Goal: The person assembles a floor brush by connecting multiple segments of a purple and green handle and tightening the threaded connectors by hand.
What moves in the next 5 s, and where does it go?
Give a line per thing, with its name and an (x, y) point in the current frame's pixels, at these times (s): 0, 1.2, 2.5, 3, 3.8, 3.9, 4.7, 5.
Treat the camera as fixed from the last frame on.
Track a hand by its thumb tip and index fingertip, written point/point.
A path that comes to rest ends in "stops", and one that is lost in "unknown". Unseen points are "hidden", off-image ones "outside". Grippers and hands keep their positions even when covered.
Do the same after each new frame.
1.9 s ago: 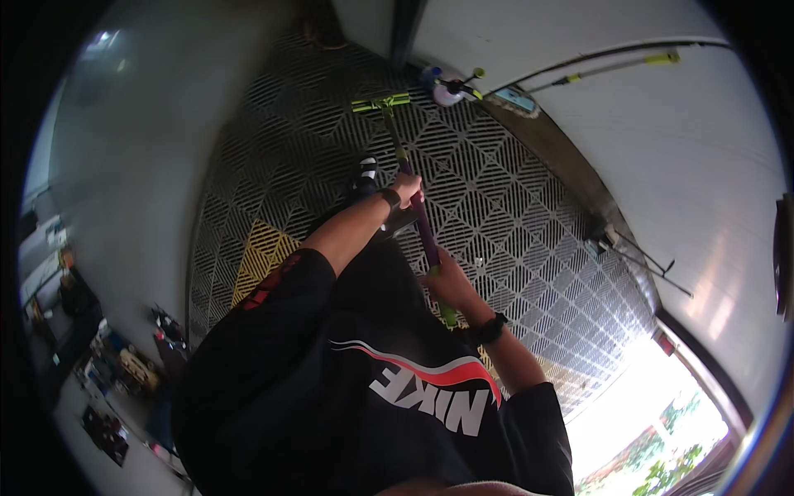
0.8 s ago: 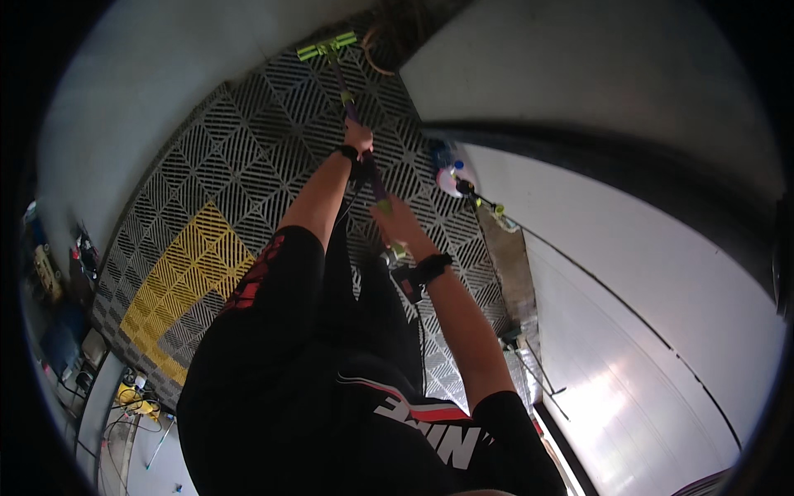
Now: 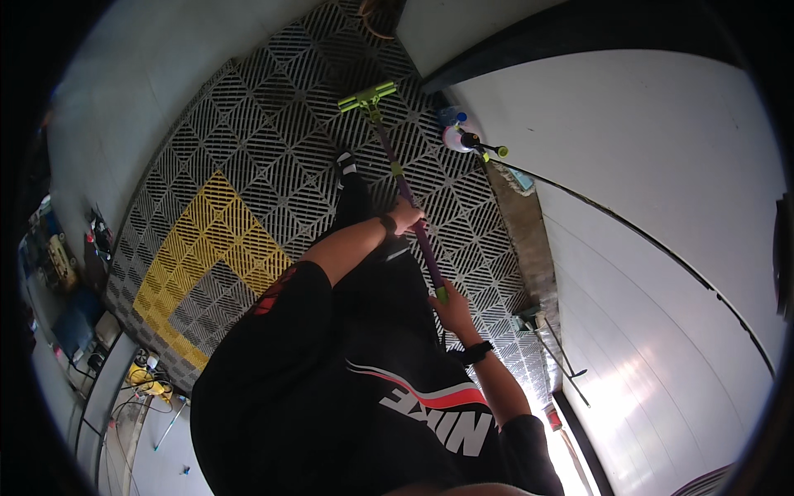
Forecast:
purple and green sponge mop: (397, 171) (413, 208) (413, 217) (472, 286) (485, 323) (486, 325) (472, 301) (473, 303)
left hand: (422, 211)/(405, 193) (417, 235)/(413, 231) (425, 238)/(418, 229) (471, 302)/(464, 297) (477, 332)/(484, 329) (477, 334)/(484, 331) (470, 302)/(464, 286) (473, 295)/(458, 272)
right hand: (430, 297)/(441, 279) (443, 308)/(453, 284) (448, 319)/(457, 289) (491, 366)/(500, 345) (492, 381)/(496, 364) (492, 382)/(496, 365) (484, 384)/(488, 382) (489, 377)/(493, 371)

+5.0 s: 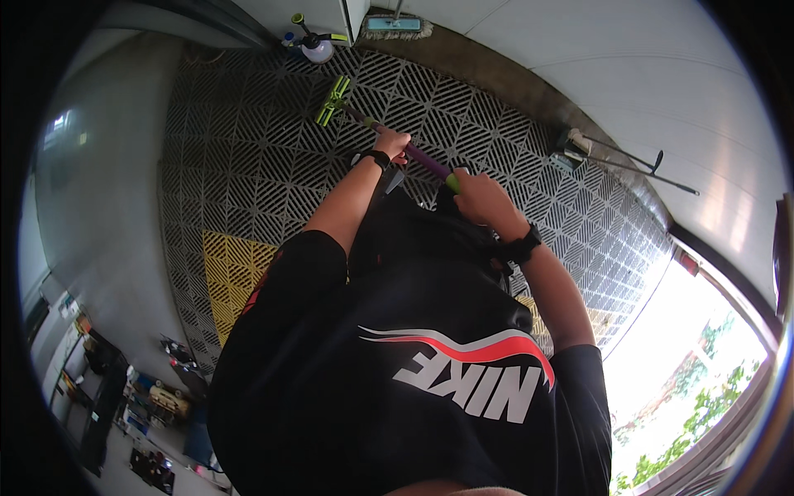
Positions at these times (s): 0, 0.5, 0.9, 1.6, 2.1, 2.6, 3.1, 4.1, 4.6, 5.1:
purple and green sponge mop: (377, 129) (469, 155) (474, 162) (407, 131) (484, 160) (544, 192) (483, 124) (508, 124) (578, 190) (579, 192)
left hand: (404, 132)/(375, 127) (493, 167)/(469, 160) (498, 170)/(463, 161) (428, 147)/(425, 150) (502, 170)/(488, 169) (552, 200)/(544, 194) (500, 125)/(476, 120) (529, 139)/(500, 130) (584, 209)/(576, 197) (582, 201)/(573, 189)
right hand: (459, 189)/(462, 178) (555, 225)/(553, 204) (558, 236)/(555, 214) (490, 190)/(486, 167) (556, 225)/(554, 205) (602, 258)/(600, 238) (565, 180)/(558, 160) (585, 191)/(582, 171) (627, 256)/(626, 240) (622, 256)/(621, 238)

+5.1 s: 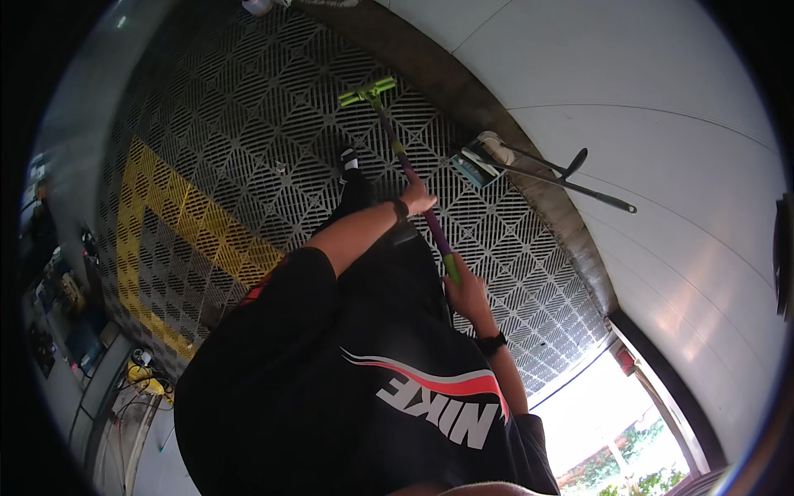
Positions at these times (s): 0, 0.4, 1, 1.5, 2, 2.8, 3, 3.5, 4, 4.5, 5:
purple and green sponge mop: (403, 160) (357, 89) (422, 167) (467, 237) (391, 180) (373, 171) (415, 209) (480, 280) (503, 285) (521, 305) (562, 342)
left hand: (426, 186)/(420, 169) (381, 112)/(360, 92) (436, 202)/(437, 193) (480, 253)/(461, 227) (416, 187)/(384, 166) (405, 185)/(377, 165) (442, 225)/(420, 201) (496, 284)/(478, 259) (479, 266)/(492, 255) (513, 294)/(508, 291) (555, 344)/(552, 340)
right hand: (444, 270)/(455, 243) (390, 170)/(402, 144) (461, 272)/(471, 249) (495, 333)/(504, 310) (446, 267)/(451, 241) (430, 260)/(436, 236) (469, 300)/(475, 279) (518, 359)/(525, 340) (522, 341)/(526, 337) (542, 345)/(539, 343) (579, 382)/(577, 380)

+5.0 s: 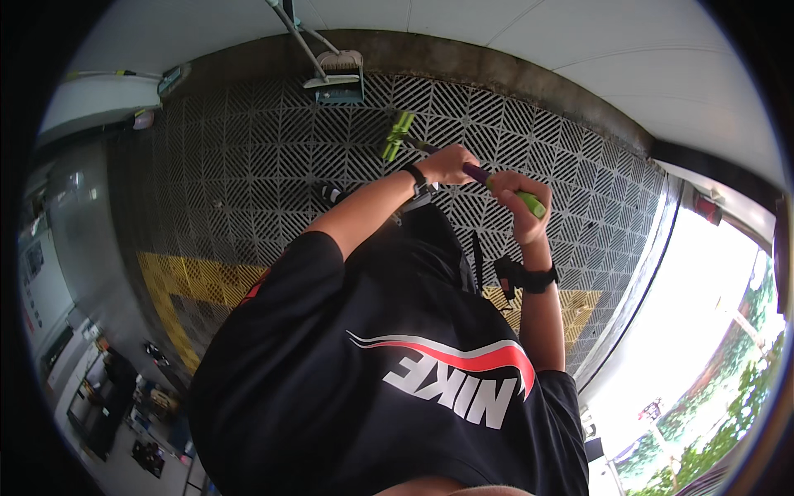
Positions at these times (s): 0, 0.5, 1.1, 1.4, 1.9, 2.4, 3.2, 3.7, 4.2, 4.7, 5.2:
purple and green sponge mop: (442, 155) (477, 163) (342, 96) (302, 86) (296, 114) (238, 135) (138, 131) (139, 129) (142, 119) (128, 131) (207, 97)
teal broom and dustpan set: (333, 76) (333, 76) (333, 76) (343, 66) (295, 78) (219, 107) (156, 119) stops
left hand: (479, 176)/(468, 172) (368, 120)/(365, 106) (300, 45)/(284, 20) (318, 41)/(312, 24) (240, 80)/(238, 58) (160, 122)/(155, 106) (117, 130)/(112, 123) (117, 118)/(117, 118) (153, 130)/(151, 133) (193, 116)/(209, 131) (241, 89)/(240, 97)
right hand: (509, 194)/(504, 195) (508, 183)/(506, 182) (350, 134)/(354, 122) (299, 137)/(301, 123) (294, 131)/(299, 122) (231, 132)/(234, 127) (135, 140)/(136, 136) (135, 140)/(136, 135) (141, 118)/(143, 114) (133, 144)/(130, 141) (183, 91)/(189, 83)

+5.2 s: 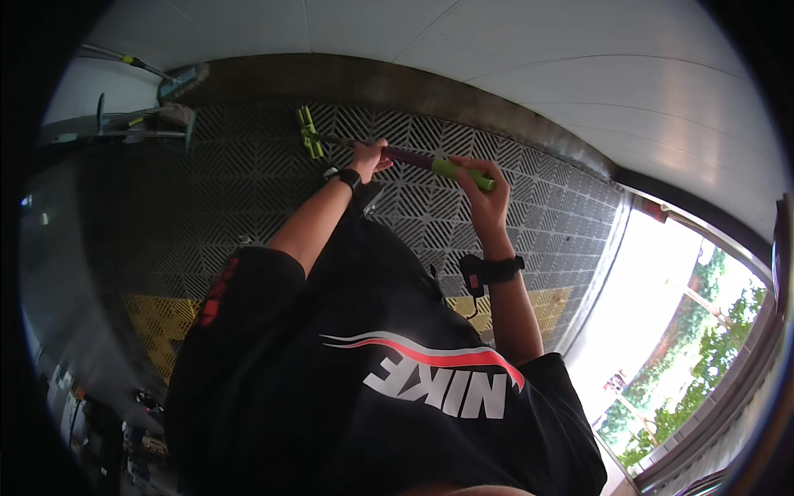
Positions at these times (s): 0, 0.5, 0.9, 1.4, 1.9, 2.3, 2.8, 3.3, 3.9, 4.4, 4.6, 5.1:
purple and green sponge mop: (388, 153) (410, 154) (462, 173) (500, 190) (503, 195) (523, 198) (567, 215) (514, 213) (497, 217) (579, 237) (595, 238) (612, 233)
left hand: (385, 139)/(384, 149) (394, 148)/(392, 152) (456, 172)/(451, 175) (504, 190)/(485, 185) (501, 192)/(501, 195) (513, 198)/(510, 195) (567, 216)/(566, 220) (508, 205)/(499, 206) (497, 217)/(496, 219) (577, 240)/(570, 234) (588, 222)/(582, 219) (599, 226)/(594, 228)
right hand: (461, 175)/(463, 166) (496, 189)/(496, 181) (535, 212)/(533, 210) (563, 244)/(561, 235) (560, 248)/(555, 236) (580, 244)/(576, 229) (611, 268)/(608, 254) (569, 253)/(564, 242) (561, 250)/(556, 243) (622, 274)/(619, 266) (633, 265)/(633, 259) (637, 250)/(637, 251)

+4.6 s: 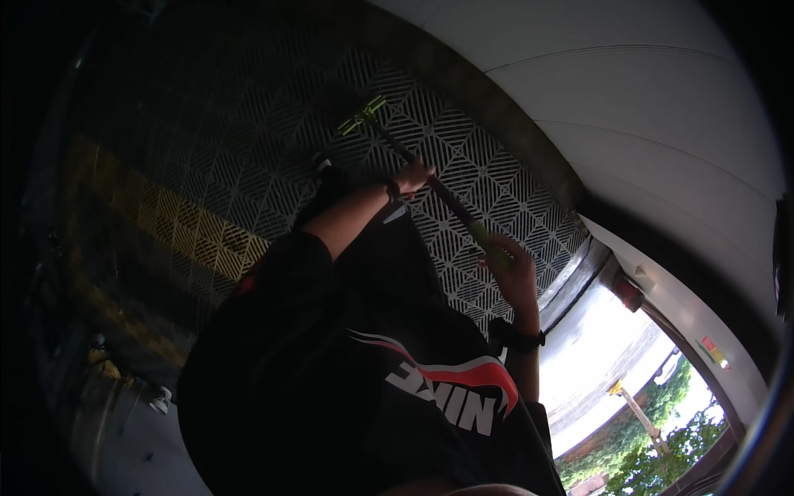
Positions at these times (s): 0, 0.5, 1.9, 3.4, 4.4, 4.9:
purple and green sponge mop: (408, 156) (398, 106) (566, 197) (480, 170) (585, 246) (586, 237)
left hand: (424, 146)/(425, 150) (412, 125)/(396, 125) (560, 206)/(554, 204) (481, 175)/(464, 175) (563, 238)/(559, 233) (563, 235)/(553, 225)
right hand: (486, 239)/(489, 221) (435, 126)/(430, 125) (613, 252)/(617, 241) (534, 214)/(543, 215) (610, 276)/(616, 277) (615, 287)/(616, 290)

